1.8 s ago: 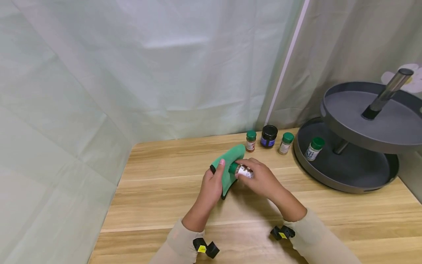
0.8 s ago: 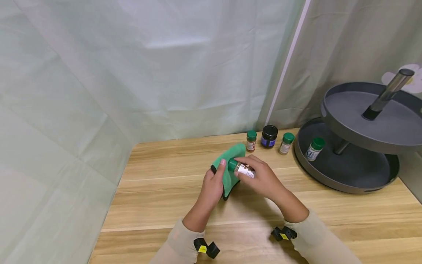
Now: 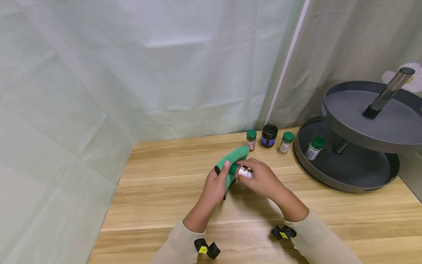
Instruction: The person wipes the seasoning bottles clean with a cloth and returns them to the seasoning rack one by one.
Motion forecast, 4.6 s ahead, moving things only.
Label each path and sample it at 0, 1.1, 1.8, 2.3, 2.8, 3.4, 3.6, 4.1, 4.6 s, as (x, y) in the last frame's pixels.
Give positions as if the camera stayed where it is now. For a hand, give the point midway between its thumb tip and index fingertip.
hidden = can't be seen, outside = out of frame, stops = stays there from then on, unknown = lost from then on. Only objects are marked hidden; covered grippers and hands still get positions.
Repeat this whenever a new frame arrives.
green-capped seasoning bottle: (242, 171) (239, 165) (246, 156) (236, 166) (243, 159) (237, 165) (234, 164) (241, 157) (234, 162)
right hand: (230, 170) (227, 161) (237, 152) (228, 160) (235, 154) (230, 160) (228, 159) (235, 153) (228, 160)

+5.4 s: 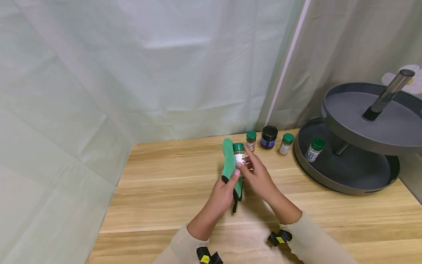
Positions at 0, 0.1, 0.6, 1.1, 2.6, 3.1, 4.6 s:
green cleaning cloth: (229, 164) (229, 164) (221, 159) (224, 160) (229, 164) (221, 160) (220, 158)
green-capped seasoning bottle: (239, 157) (239, 157) (230, 164) (233, 160) (239, 156) (231, 163) (229, 163)
left hand: (230, 165) (231, 165) (220, 159) (226, 161) (228, 161) (221, 159) (218, 157)
right hand: (233, 155) (233, 155) (223, 162) (228, 158) (233, 155) (225, 162) (223, 163)

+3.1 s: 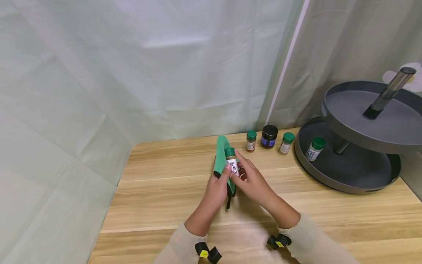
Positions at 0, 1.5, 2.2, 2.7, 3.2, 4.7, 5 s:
green-capped seasoning bottle: (231, 163) (229, 163) (238, 156) (229, 163) (232, 159) (237, 157) (235, 160)
right hand: (225, 162) (223, 162) (232, 156) (223, 162) (227, 158) (232, 156) (228, 159)

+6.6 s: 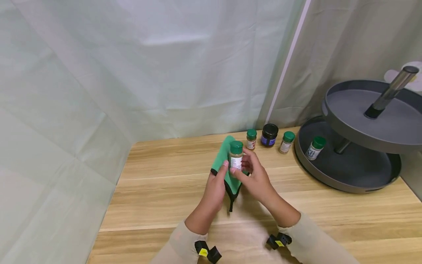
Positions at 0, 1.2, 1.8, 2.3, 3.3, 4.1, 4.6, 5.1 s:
green cleaning cloth: (226, 163) (230, 166) (233, 169) (230, 168) (230, 169) (232, 170) (230, 172) (227, 166)
green-capped seasoning bottle: (236, 157) (247, 155) (249, 154) (245, 156) (246, 156) (247, 155) (240, 161) (246, 154)

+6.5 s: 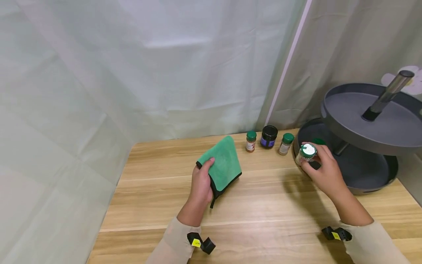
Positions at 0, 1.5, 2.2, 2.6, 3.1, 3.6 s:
green-capped seasoning bottle: (305, 154) (325, 161) (316, 153) (312, 148) (310, 144) hidden
green-capped bottle with blue and white label: (318, 142) (318, 142) (311, 141) (311, 135) (313, 130) (313, 130)
right hand: (296, 152) (320, 161) (312, 154) (308, 147) (310, 147) (288, 141)

